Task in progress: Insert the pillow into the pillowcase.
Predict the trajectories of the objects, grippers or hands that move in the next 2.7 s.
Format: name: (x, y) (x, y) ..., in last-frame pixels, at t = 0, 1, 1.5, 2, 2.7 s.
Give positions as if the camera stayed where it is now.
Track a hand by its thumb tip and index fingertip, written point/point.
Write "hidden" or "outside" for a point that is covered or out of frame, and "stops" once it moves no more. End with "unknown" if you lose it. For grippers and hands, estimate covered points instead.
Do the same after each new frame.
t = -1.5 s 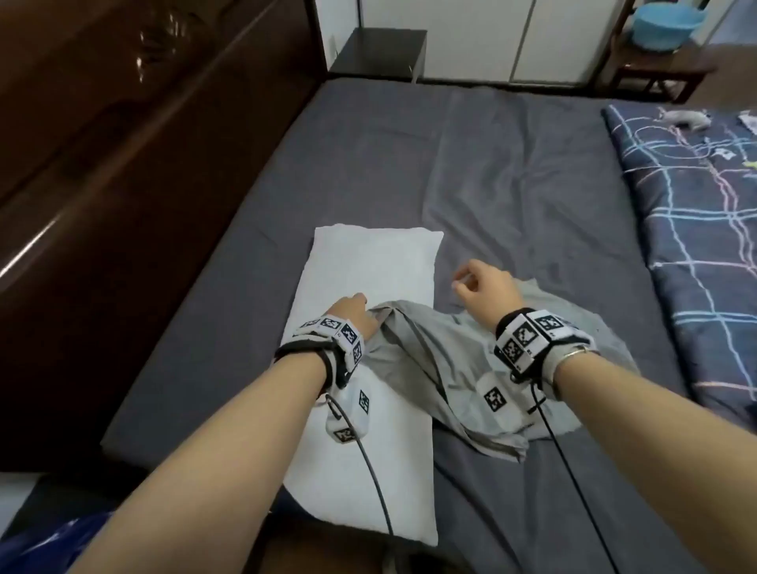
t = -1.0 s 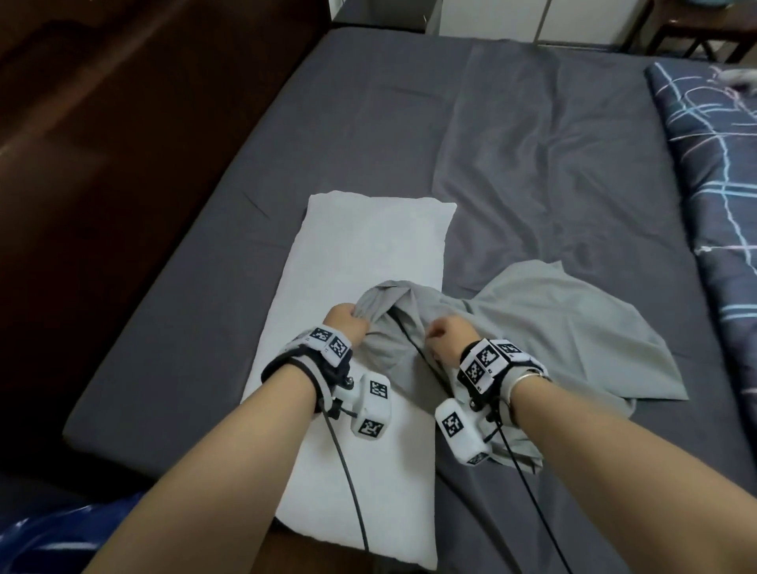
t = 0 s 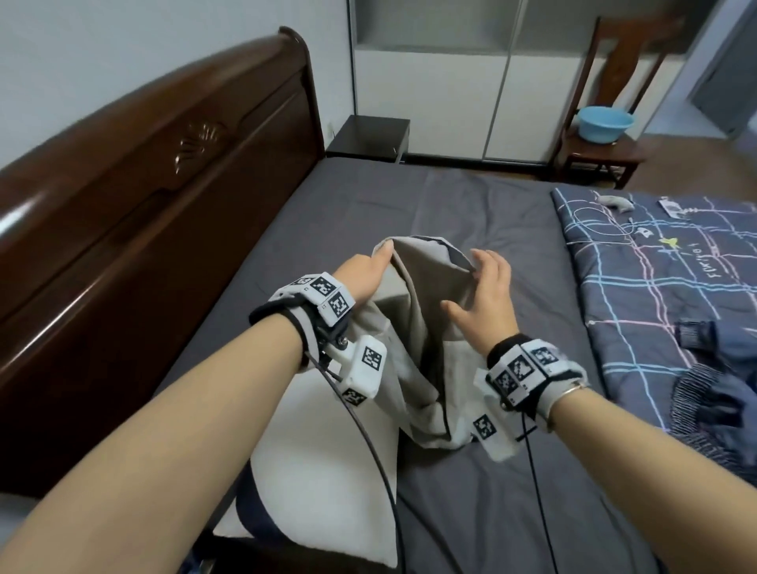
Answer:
gray pillowcase: (423, 337) (421, 356) (430, 353) (431, 366) (489, 271)
left hand: (387, 240)/(378, 274) (338, 284)/(325, 313) (329, 328)/(323, 342) (312, 307)/(310, 313) (377, 189)/(369, 203)
right hand: (446, 303)/(468, 260) (519, 350)/(537, 359) (533, 298)/(535, 306) (482, 383)/(496, 362) (601, 239)/(622, 251)

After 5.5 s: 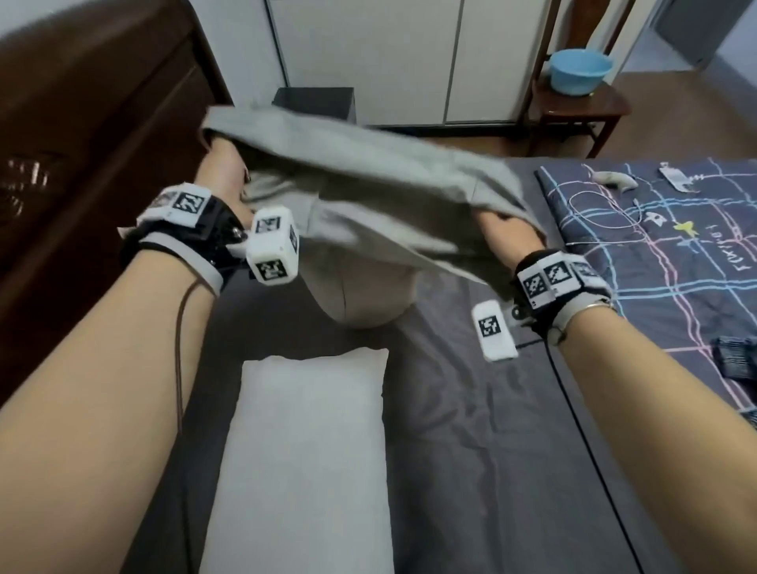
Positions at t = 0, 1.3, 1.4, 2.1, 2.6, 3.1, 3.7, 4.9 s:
gray pillowcase: (367, 213) (310, 325) (313, 328) (297, 291) (314, 335) (310, 330) (293, 268) (304, 309)
left hand: (226, 130)/(257, 148) (185, 295)/(188, 297) (184, 291)/(183, 296) (179, 266)/(184, 276) (191, 318)/(192, 334) (196, 333)/(210, 337) (211, 304)/(229, 305) (225, 358)/(240, 366)
right hand: (477, 203)/(482, 211) (374, 314)/(388, 298) (403, 309)/(408, 304) (397, 245)/(395, 247) (405, 311)/(413, 312) (397, 318)/(399, 318) (358, 301)/(358, 302) (377, 354)/(384, 358)

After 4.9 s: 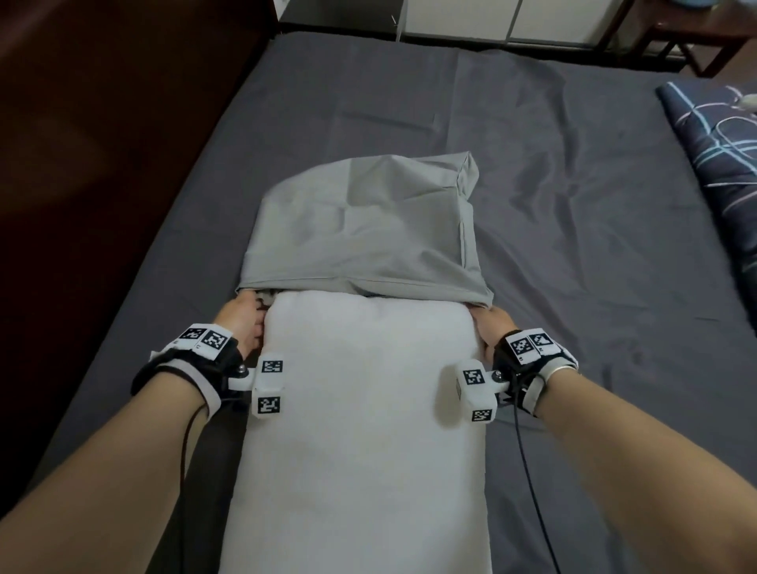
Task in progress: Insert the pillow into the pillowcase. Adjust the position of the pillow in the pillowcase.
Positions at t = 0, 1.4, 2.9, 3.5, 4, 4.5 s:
gray pillowcase: (367, 231) (380, 244) (375, 268) (391, 323) (401, 369) (391, 353)
white pillow with navy stripe: (364, 432) (387, 474) (366, 507) outside outside outside
left hand: (252, 290)/(273, 303) (459, 352)/(427, 302) (355, 356)/(338, 366) (361, 464)/(336, 471) (331, 491)/(342, 484) (293, 451)/(286, 410)
right hand: (463, 305)/(465, 312) (472, 316)/(460, 310) (407, 383)/(458, 357) (486, 402)/(477, 400) (464, 504)/(459, 508) (453, 487)/(454, 460)

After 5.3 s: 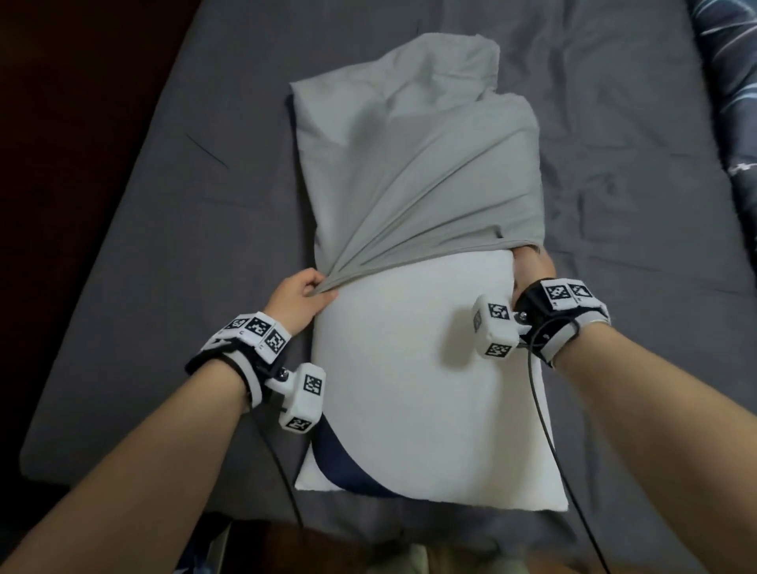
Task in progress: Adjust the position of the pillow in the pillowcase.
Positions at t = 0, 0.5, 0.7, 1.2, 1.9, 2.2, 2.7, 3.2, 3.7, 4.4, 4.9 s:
gray pillowcase: (416, 160) (445, 162) (457, 166) (485, 196) (454, 217) (455, 241) (427, 233) (416, 239) (414, 230) (398, 249) (413, 243)
white pillow with navy stripe: (420, 373) (427, 371) (431, 375) (423, 381) (425, 378) (426, 372) (443, 394) (479, 367) (446, 364) (390, 405) (440, 396)
left hand: (337, 295)/(330, 294) (406, 260)/(400, 261) (473, 280)/(468, 252) (535, 324)/(539, 327) (391, 320)/(383, 337) (394, 342)/(385, 372) (355, 379)/(358, 347) (346, 367)/(329, 324) (326, 359)/(320, 362) (310, 398)/(305, 393) (475, 335)/(469, 299)
right hand: (513, 243)/(509, 240) (491, 316)/(500, 304) (492, 380)/(509, 334) (513, 373)/(516, 358) (486, 408)/(496, 381) (515, 377)/(514, 371) (487, 375)/(524, 340) (426, 398)/(448, 357) (459, 359)/(462, 362) (404, 382)/(432, 400) (471, 404)/(510, 364)

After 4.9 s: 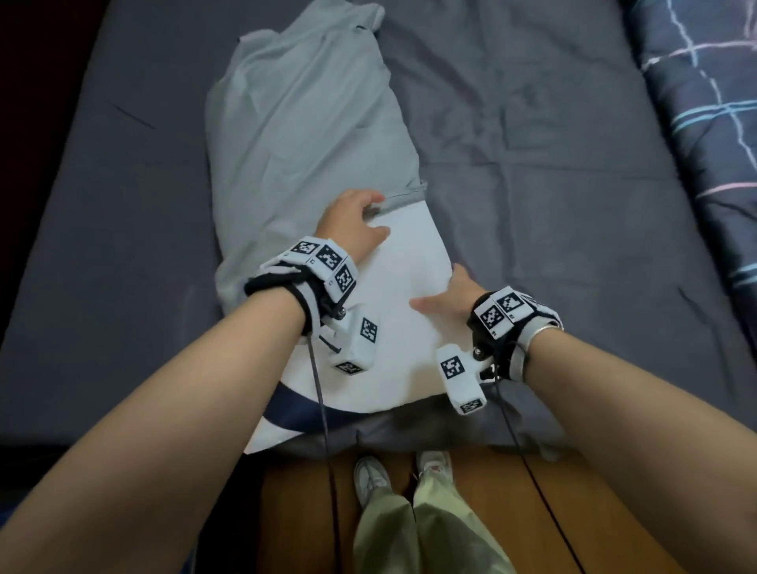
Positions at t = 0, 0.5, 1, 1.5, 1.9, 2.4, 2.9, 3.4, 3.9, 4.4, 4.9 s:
gray pillowcase: (310, 142) (332, 132) (327, 165) (335, 178) (321, 186) (302, 209) (295, 221) (296, 241) (316, 212) (286, 187) (257, 219)
white pillow with navy stripe: (378, 308) (353, 349) (406, 345) (393, 359) (349, 367) (330, 361) (344, 377) (354, 370) (371, 346) (364, 302) (360, 323)
left hand: (387, 228)/(380, 198) (451, 226)/(457, 225) (425, 290)/(430, 276) (344, 298)/(341, 295) (261, 345)/(255, 339) (243, 387)/(238, 399) (246, 385)/(239, 398) (251, 388)/(246, 390) (277, 339)/(259, 295) (228, 353)/(241, 345) (216, 394)/(228, 403)
right hand: (396, 298)/(442, 269) (393, 283)/(388, 271) (437, 274)/(435, 264) (466, 299)/(469, 302) (385, 358)/(436, 318) (405, 281)/(412, 285) (383, 363)/(408, 387) (308, 371)/(303, 373) (348, 345)/(338, 345) (323, 311)/(316, 306) (304, 328)/(301, 330)

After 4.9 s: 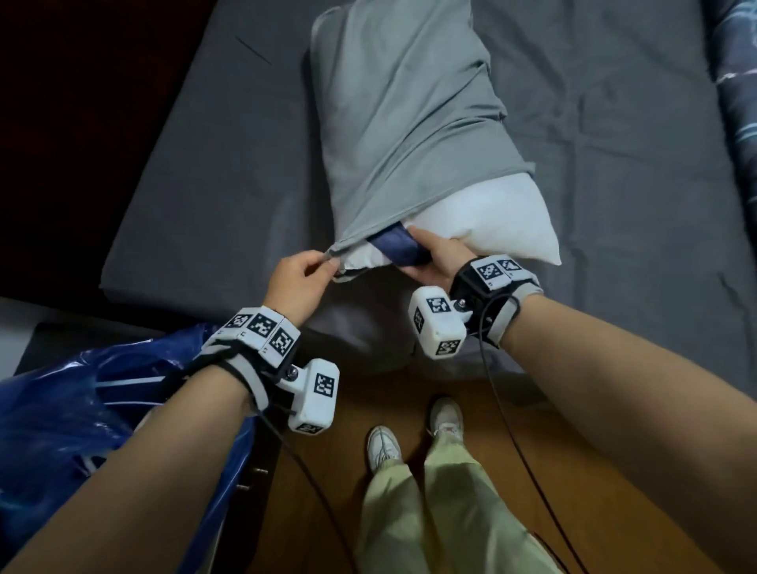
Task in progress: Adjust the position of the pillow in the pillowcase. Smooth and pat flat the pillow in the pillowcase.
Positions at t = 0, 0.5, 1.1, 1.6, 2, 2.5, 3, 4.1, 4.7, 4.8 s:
gray pillowcase: (408, 116) (438, 124) (441, 120) (460, 146) (478, 151) (467, 171) (459, 177) (452, 225) stops
white pillow with navy stripe: (467, 219) (478, 243) (518, 231) (569, 249) hidden hidden hidden hidden hidden hidden
left hand: (336, 259)/(340, 271) (399, 246)/(394, 235) (491, 201)/(489, 197) (553, 251)/(556, 245) (517, 256)/(509, 241) (402, 265)/(375, 244) (396, 288)/(382, 275) (388, 366)/(384, 380) (406, 340)/(372, 323) (408, 349)/(377, 328)
right hand: (405, 229)/(400, 232) (504, 249)/(500, 254) (519, 265)/(519, 251) (552, 251)/(561, 224) (628, 242)/(625, 244) (595, 282)/(586, 267) (525, 269)/(512, 277) (465, 322)/(463, 316) (553, 346)/(548, 351) (543, 350)/(543, 355)

